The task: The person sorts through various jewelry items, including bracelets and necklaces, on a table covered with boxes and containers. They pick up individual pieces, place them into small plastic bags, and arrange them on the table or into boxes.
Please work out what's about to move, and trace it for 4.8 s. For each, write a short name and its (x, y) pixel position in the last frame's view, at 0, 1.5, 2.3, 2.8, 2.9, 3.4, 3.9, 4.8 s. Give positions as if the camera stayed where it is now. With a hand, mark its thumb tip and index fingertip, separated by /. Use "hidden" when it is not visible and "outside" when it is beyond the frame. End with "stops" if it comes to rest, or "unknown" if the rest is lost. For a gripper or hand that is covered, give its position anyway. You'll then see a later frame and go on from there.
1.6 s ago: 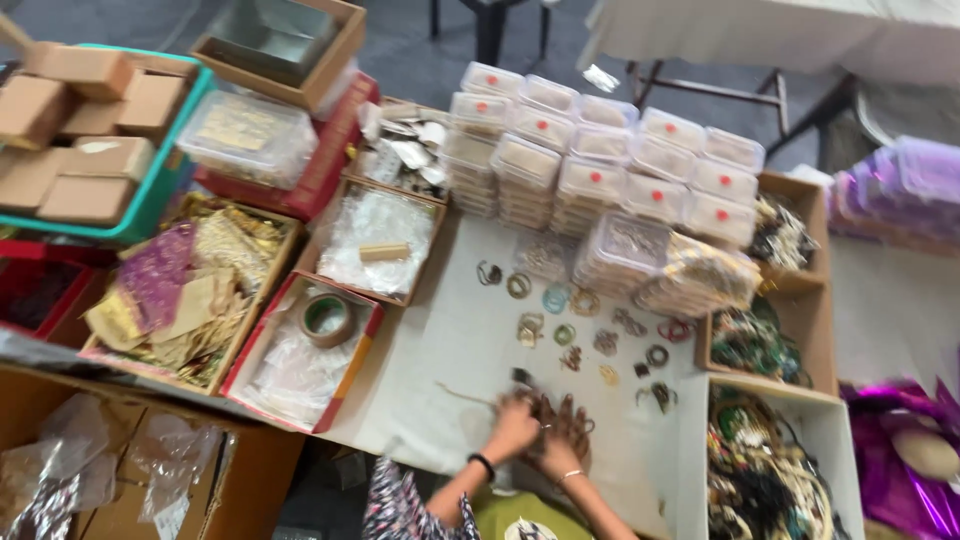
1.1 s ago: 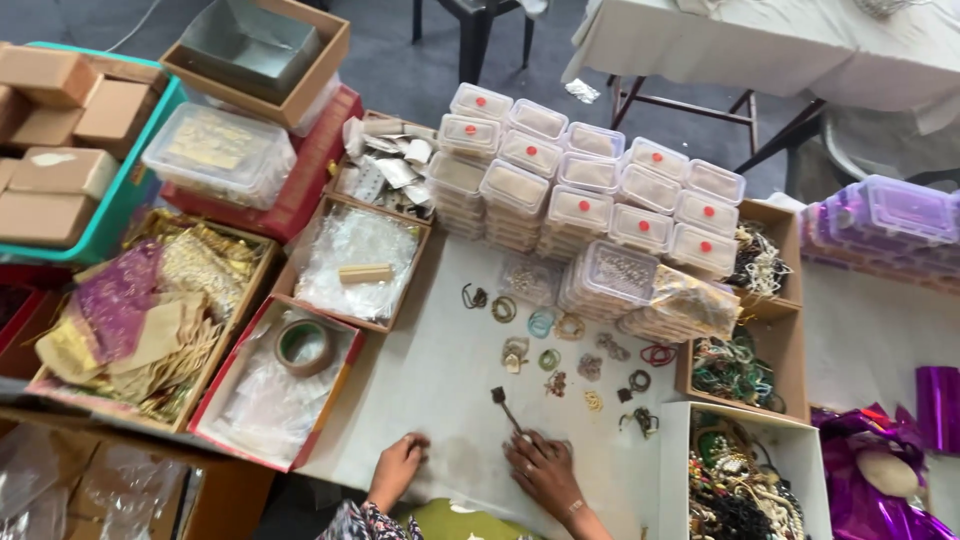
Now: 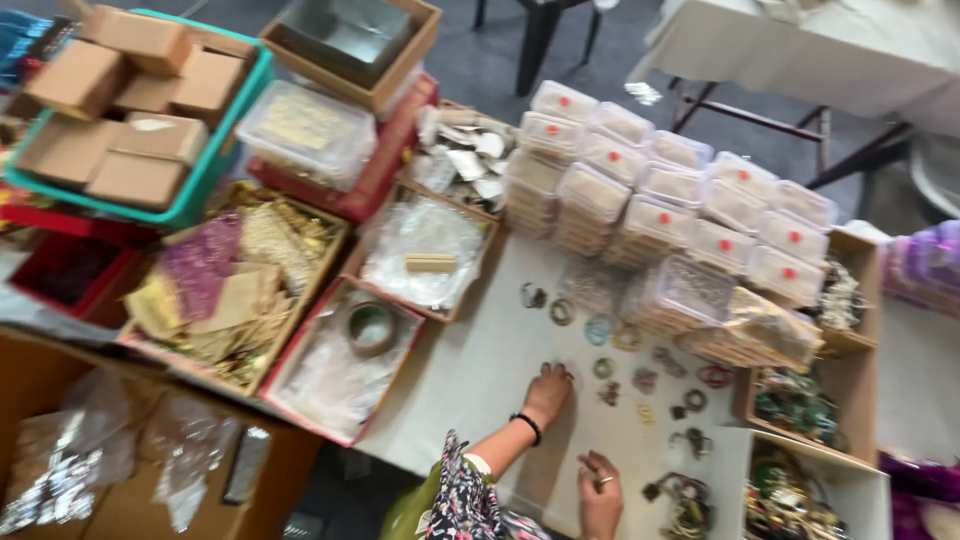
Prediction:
bracelet with beige square pendant: (554, 375) (560, 412) (480, 407) (521, 414) (530, 419) (559, 443) (561, 445) (567, 510)
small clear zip bag: hidden (330, 319) (429, 387) (496, 405) (505, 406) (536, 412) (538, 421) (538, 511)
left hand: (559, 386)/(562, 378) (340, 325)/(337, 333) (404, 364)/(411, 364) (498, 402)/(492, 392) (506, 406)/(503, 398) (541, 431)/(539, 423) (523, 460)/(569, 426) outside/(564, 490)
right hand: (583, 465)/(587, 452) (574, 391)/(570, 380) (464, 394)/(464, 392) (500, 402)/(503, 403) (507, 409)/(508, 407) (539, 431)/(546, 426) (536, 445)/(551, 453) (540, 505)/(540, 504)

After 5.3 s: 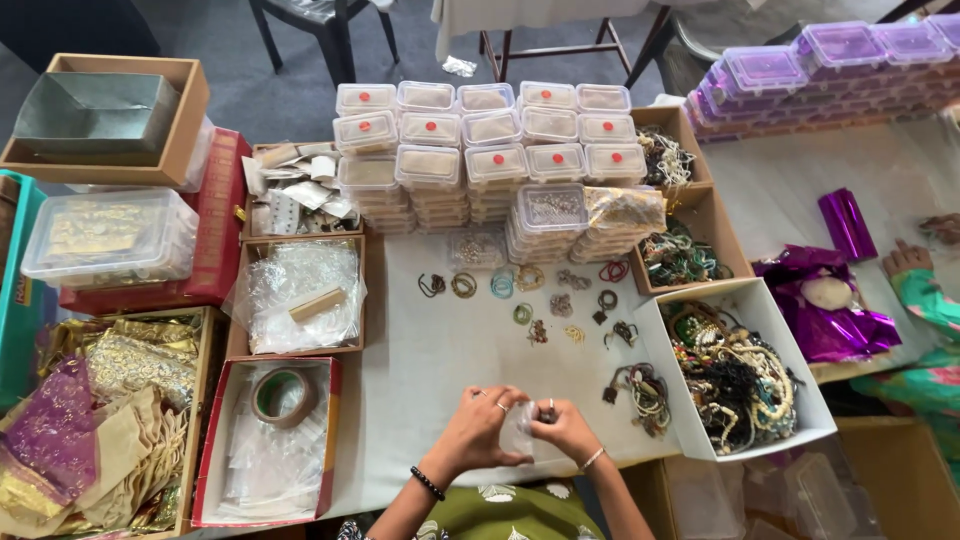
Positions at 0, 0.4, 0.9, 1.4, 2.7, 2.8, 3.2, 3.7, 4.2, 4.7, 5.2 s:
bracelet with beige square pendant: (546, 414) (527, 375) (466, 382) (461, 382) (485, 380) (483, 381) (474, 391) (491, 407) (455, 386) (405, 328) (390, 332)
small clear zip bag: (519, 428) (488, 400) (464, 384) (460, 378) (484, 368) (481, 370) (469, 384) (488, 406) (455, 386) (405, 327) (388, 332)
left hand: (527, 463)/(525, 401) (511, 422)/(481, 375) (499, 395)/(461, 355) (482, 382)/(460, 358) (475, 376)/(475, 353) (473, 380)/(468, 360) (468, 389)/(465, 380) (468, 390)/(474, 388) (437, 376)/(441, 381) (428, 349)/(401, 332) (432, 388)/(412, 366)
right hand: (527, 427)/(532, 428) (526, 353)/(516, 357) (493, 337)/(471, 343) (489, 372)/(488, 355) (504, 365)/(509, 360) (506, 371)/(504, 357) (499, 373)/(498, 366) (507, 389)/(504, 390) (505, 382)/(497, 395) (509, 386)/(500, 401) (519, 336)/(521, 323)

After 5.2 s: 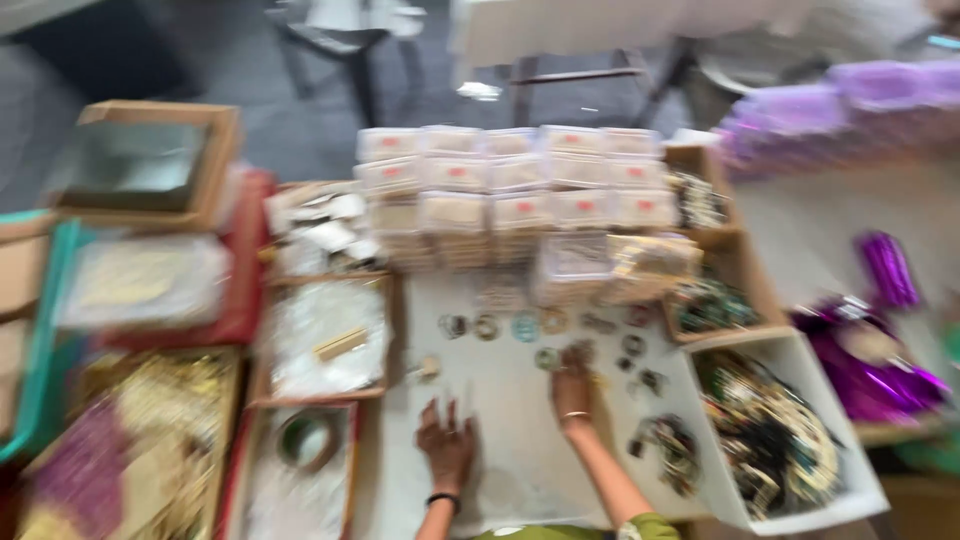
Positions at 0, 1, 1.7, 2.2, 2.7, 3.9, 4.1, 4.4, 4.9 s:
brown bead bracelet: (574, 364) hidden hidden (589, 445) (589, 447) (581, 441) stops
small clear zip bag: hidden hidden hidden hidden hidden (279, 400) (278, 398) (288, 410) (292, 455)
left hand: (470, 422)/(451, 399) (489, 434)/(497, 442) (580, 421)/(579, 416) (392, 425)/(392, 416) outside (294, 402)/(276, 386) (283, 399)/(278, 391) (274, 391)/(276, 386) (306, 447)/(296, 444)
right hand: (560, 372)/(563, 358) (574, 423)/(564, 424) (587, 413)/(568, 408) (586, 419)/(585, 429) (589, 418)/(589, 432) (585, 412)/(579, 426) stops

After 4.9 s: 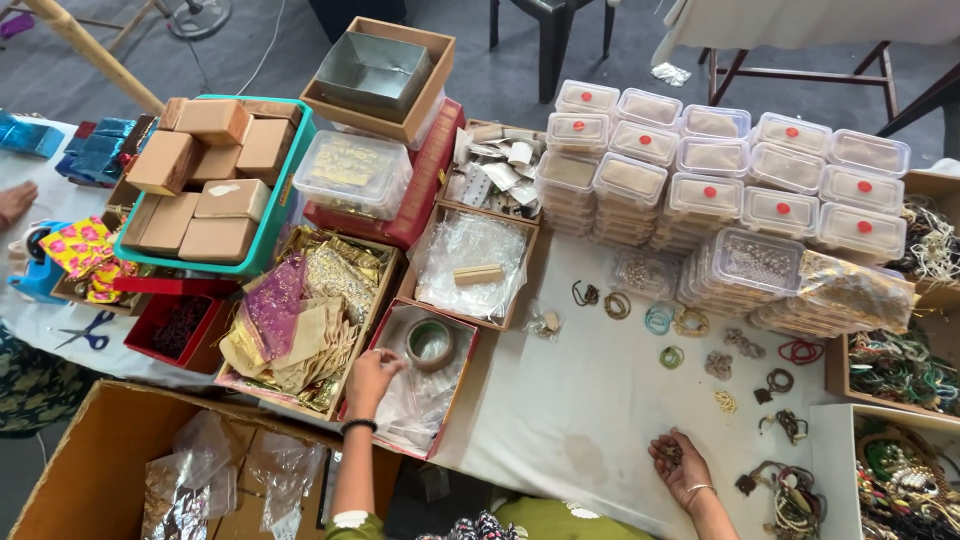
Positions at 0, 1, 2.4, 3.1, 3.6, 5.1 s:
brown bead bracelet: (667, 451) hidden hidden hidden (635, 427) hidden
small clear zip bag: (393, 364) (519, 372) (616, 409) (618, 416) (616, 429) (587, 432)
left hand: (406, 362)/(398, 356) (506, 370)/(506, 361) (612, 424)/(611, 416) (611, 458)/(621, 414) (613, 471)/(626, 418) (571, 434)/(570, 431)
right hand: (674, 426)/(663, 437) (570, 390)/(554, 394) (610, 415)/(617, 429) (615, 418)/(622, 423) (616, 433)/(612, 429) (590, 431)/(597, 434)

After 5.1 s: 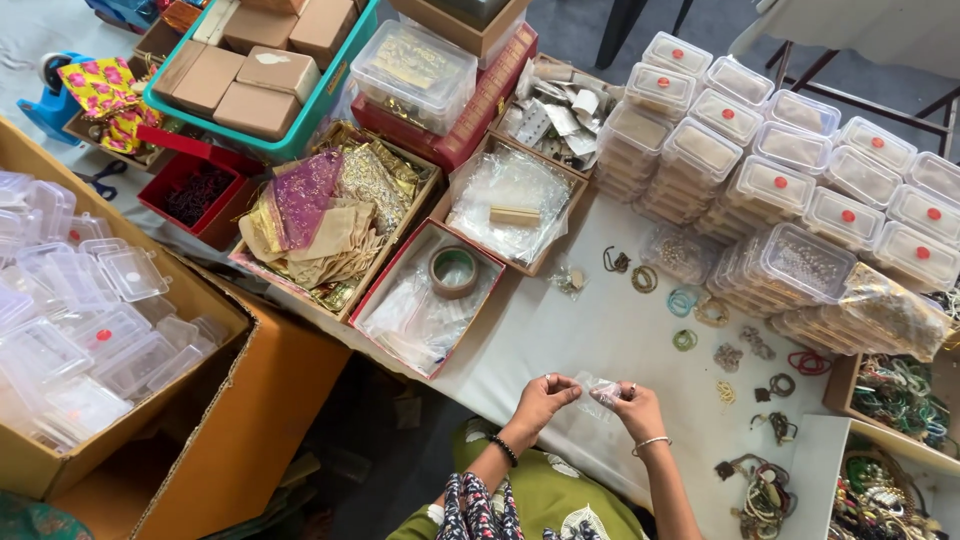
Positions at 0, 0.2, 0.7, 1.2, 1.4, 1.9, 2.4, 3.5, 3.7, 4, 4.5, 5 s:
brown bead bracelet: hidden hidden hidden (599, 381) (591, 381) (570, 381) (592, 383) (635, 379) (630, 372) (601, 352) (549, 305) (560, 296)
small clear zip bag: (594, 393) (590, 393) (588, 385) (572, 380) (566, 382) (569, 382) (591, 382) (636, 371) (631, 370) (602, 357) (544, 304) (560, 293)
green bead bracelet: (684, 341) (684, 341) (684, 341) (684, 341) (684, 341) (684, 341) (684, 341) (684, 341) (684, 341) (684, 341) (693, 349) (689, 388)
left hand: (579, 391)/(577, 388) (574, 390)/(572, 386) (579, 423)/(589, 374) (569, 413)/(575, 368) (578, 409)/(571, 363) (586, 400)/(576, 362) (613, 401)/(591, 361) (626, 377)/(628, 369) (623, 370)/(623, 361) (594, 339)/(594, 340) (557, 313)/(525, 296) (497, 306)/(485, 293)
right hand: (596, 393)/(601, 397) (591, 392)/(601, 401) (582, 389)/(590, 383) (575, 387)/(584, 383) (581, 380)/(582, 372) (590, 382)/(579, 364) (605, 393)/(608, 374) (646, 387)/(649, 373) (643, 380)/(644, 372) (620, 365)/(620, 362) (673, 362)/(678, 360) (693, 392)/(684, 378)

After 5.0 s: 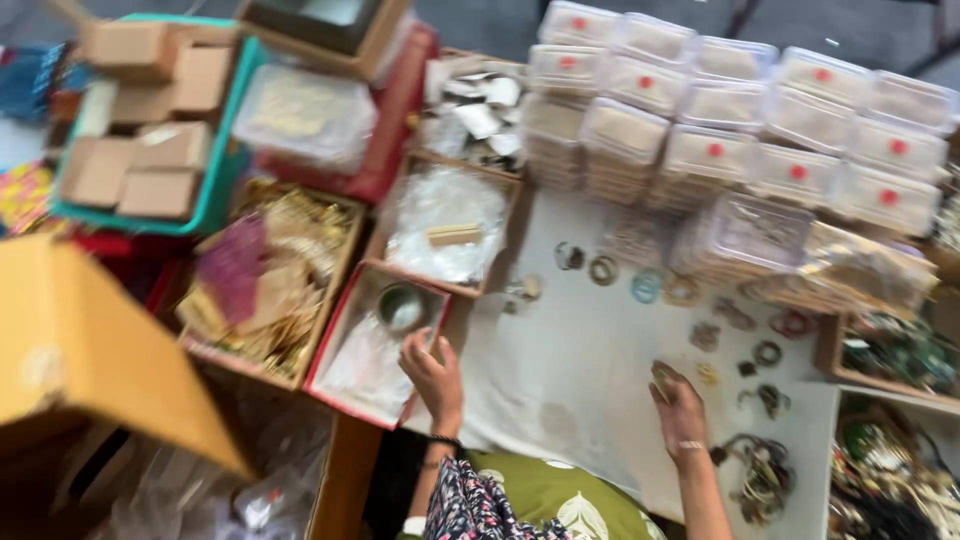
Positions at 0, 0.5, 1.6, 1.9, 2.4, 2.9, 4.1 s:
green bead bracelet: (662, 376) (669, 390) (675, 400) (675, 408) (677, 415) (665, 412) (661, 417)
left hand: (443, 340)/(426, 330) (409, 372)/(404, 348) (399, 359)/(407, 349) (417, 354)/(418, 351) (405, 335)/(402, 330) (427, 344)/(425, 345) (415, 332)/(409, 328)
right hand: (668, 378)/(658, 363) (653, 381)/(665, 382) (655, 398)/(661, 397) (653, 403)/(662, 405) (652, 411)/(659, 410) (641, 412)/(648, 413) (636, 417)/(645, 416)

